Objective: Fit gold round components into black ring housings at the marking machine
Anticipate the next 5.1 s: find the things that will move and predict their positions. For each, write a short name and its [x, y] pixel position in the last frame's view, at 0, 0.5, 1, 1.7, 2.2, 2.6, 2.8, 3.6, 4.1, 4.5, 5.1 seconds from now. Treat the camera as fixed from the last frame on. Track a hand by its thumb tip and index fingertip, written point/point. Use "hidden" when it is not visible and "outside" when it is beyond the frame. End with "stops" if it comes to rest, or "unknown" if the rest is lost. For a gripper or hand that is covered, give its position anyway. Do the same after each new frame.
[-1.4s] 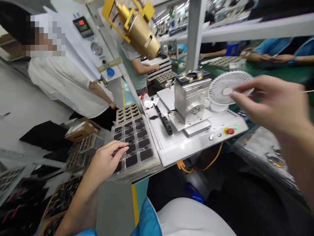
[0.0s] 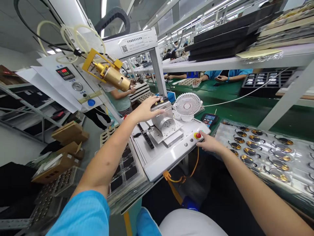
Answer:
black ring housing: [201, 140] [202, 144] [190, 184] [178, 190] [184, 188] [191, 187] [188, 192] [174, 193] [192, 198] [187, 194] [179, 181]
gold round component: hidden hidden [240, 127] [243, 126] [232, 132] [186, 158] [185, 165] [185, 162] [184, 161] [184, 164] [183, 170]
left hand: [163, 112]/[160, 101] [166, 184]/[168, 172] [191, 190]/[189, 177] [181, 193]/[178, 183] [189, 195]/[185, 181] [195, 201]/[190, 171] [190, 203]/[187, 174] [178, 204]/[171, 173] [198, 210]/[188, 173] [192, 206]/[187, 176] [182, 191]/[177, 173]
right hand: [197, 143]/[200, 132] [197, 151]/[198, 139] [192, 199]/[189, 172] [247, 128]/[245, 125] [231, 132]/[232, 126] [190, 168]/[186, 160] [191, 171]/[187, 171] [182, 136]/[188, 137] [184, 166]/[184, 164] [184, 171]/[187, 171] [182, 176]/[187, 181]

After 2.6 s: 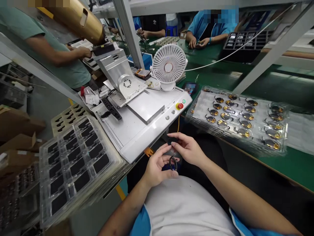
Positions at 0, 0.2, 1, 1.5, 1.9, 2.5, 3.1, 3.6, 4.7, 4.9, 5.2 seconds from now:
black ring housing: [173, 163] [170, 168] [155, 173] [174, 171] [169, 168] [160, 160] [161, 162] [162, 163] [150, 156] [155, 160] [155, 158]
gold round component: [169, 139] [167, 147] [167, 143] [166, 141] [166, 145] [166, 156] [164, 161] [167, 161] [148, 158] [153, 164] [149, 161]
left hand: [178, 176]/[171, 147] [172, 180]/[168, 149] [160, 184]/[151, 152] [179, 180]/[170, 149] [174, 177]/[169, 152] [164, 170]/[158, 152] [165, 174]/[157, 155] [165, 174]/[156, 155] [155, 162]/[150, 150] [161, 168]/[150, 149] [162, 165]/[147, 146]
right hand: [171, 144]/[167, 136] [172, 146]/[168, 147] [162, 109]/[168, 110] [166, 143]/[164, 140] [165, 149]/[168, 147] [163, 156]/[169, 157] [161, 163]/[166, 156] [160, 164]/[165, 155] [159, 113]/[165, 116] [162, 103]/[166, 105] [154, 138]/[164, 140]

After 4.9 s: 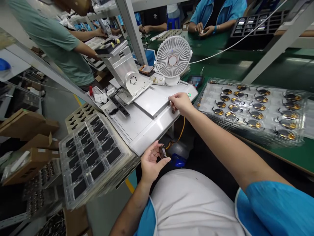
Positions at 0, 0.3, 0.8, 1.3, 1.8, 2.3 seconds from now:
black ring housing: [163, 152] [163, 151] [165, 150] [179, 145] hidden hidden
gold round component: [163, 152] [163, 151] [165, 150] [179, 145] hidden hidden
left hand: [169, 159]/[158, 142] [169, 157]/[155, 140] [170, 156]/[159, 140] [175, 160]/[166, 143] [175, 159]/[178, 155] [123, 167]/[112, 150]
right hand: [167, 97]/[171, 99] [161, 131]/[171, 133] [163, 151]/[171, 152] [180, 148]/[185, 148] unknown

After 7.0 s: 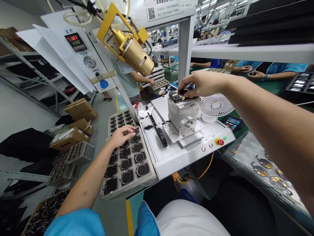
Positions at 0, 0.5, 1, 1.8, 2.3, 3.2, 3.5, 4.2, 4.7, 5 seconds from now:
black ring housing: [184, 91] [211, 106] [232, 164] [219, 149] [203, 181] [198, 189] [207, 201] [191, 191] [190, 183] [187, 188]
black ring housing: [135, 130] [160, 123] [187, 91] [196, 91] [196, 91] hidden hidden hidden hidden hidden
gold round component: hidden hidden [286, 149] [286, 149] [286, 149] [228, 171] [211, 178] [197, 174] [197, 168] [195, 168]
left hand: [135, 133]/[133, 135] [156, 129]/[154, 129] [187, 94]/[180, 96] [176, 156]/[184, 132] [202, 186]/[201, 171] [206, 205]/[199, 183] [209, 224]/[209, 183] [191, 201]/[193, 173] [192, 190]/[192, 169] [189, 201]/[185, 168]
right hand: [182, 88]/[182, 91] [212, 113]/[212, 103] [236, 169]/[229, 158] [214, 153]/[221, 136] [205, 196]/[206, 166] unknown

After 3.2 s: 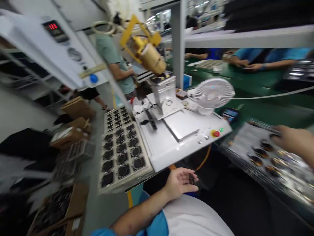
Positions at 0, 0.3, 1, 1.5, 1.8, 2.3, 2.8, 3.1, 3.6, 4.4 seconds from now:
black ring housing: [192, 179] [199, 190] [183, 182] [183, 174] [180, 179] [197, 189] [193, 186] [186, 174] [188, 177] [186, 177]
gold round component: [220, 161] [203, 168] [189, 165] [189, 159] [186, 159] [204, 158] [204, 163] [205, 170] [195, 176] [195, 176]
left hand: [198, 194]/[193, 174] [200, 211]/[202, 174] [182, 191]/[187, 165] [184, 181]/[186, 161] [181, 190]/[179, 160] [200, 200]/[197, 166] [195, 198]/[198, 171] [189, 184]/[186, 165] [189, 190]/[184, 167] [188, 190]/[182, 167]

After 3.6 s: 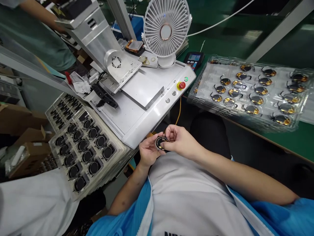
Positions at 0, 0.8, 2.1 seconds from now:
right hand: [162, 146]/[168, 138] [159, 145]/[166, 135] [159, 86]/[166, 90]

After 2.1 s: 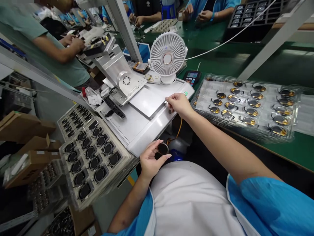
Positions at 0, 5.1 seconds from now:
right hand: [163, 99]/[168, 102] [184, 134]/[182, 132]

